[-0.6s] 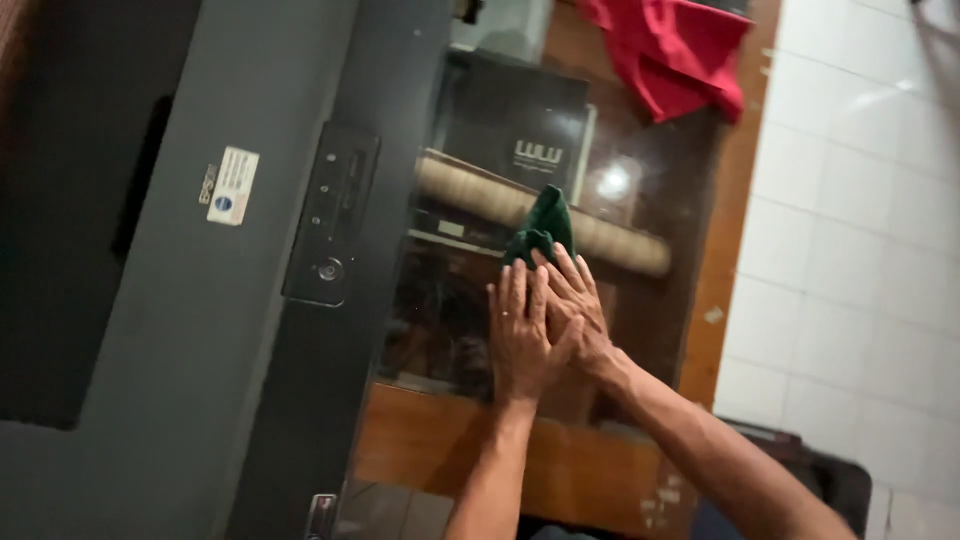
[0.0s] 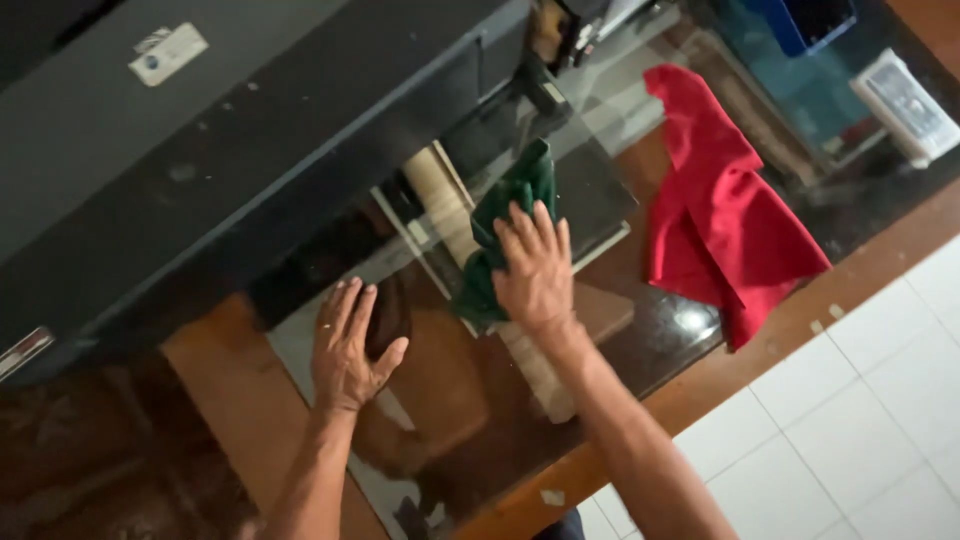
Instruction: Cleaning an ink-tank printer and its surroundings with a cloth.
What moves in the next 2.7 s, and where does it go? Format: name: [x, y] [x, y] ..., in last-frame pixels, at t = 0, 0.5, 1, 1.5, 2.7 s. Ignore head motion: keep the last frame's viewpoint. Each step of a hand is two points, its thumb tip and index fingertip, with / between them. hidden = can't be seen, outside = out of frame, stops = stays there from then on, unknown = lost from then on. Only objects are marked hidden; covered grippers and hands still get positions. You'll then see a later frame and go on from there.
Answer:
dark green cloth: [510, 233] [429, 304] [444, 261] [522, 144] [257, 438]
left hand: [402, 336]/[367, 288] [423, 337]/[391, 294] [422, 332]/[387, 285] [419, 328]/[382, 287] [269, 457]/[212, 452]
right hand: [498, 270]/[496, 221] [429, 352]/[409, 300] [455, 282]/[436, 248] [516, 150]/[521, 112] [343, 390]/[334, 355]

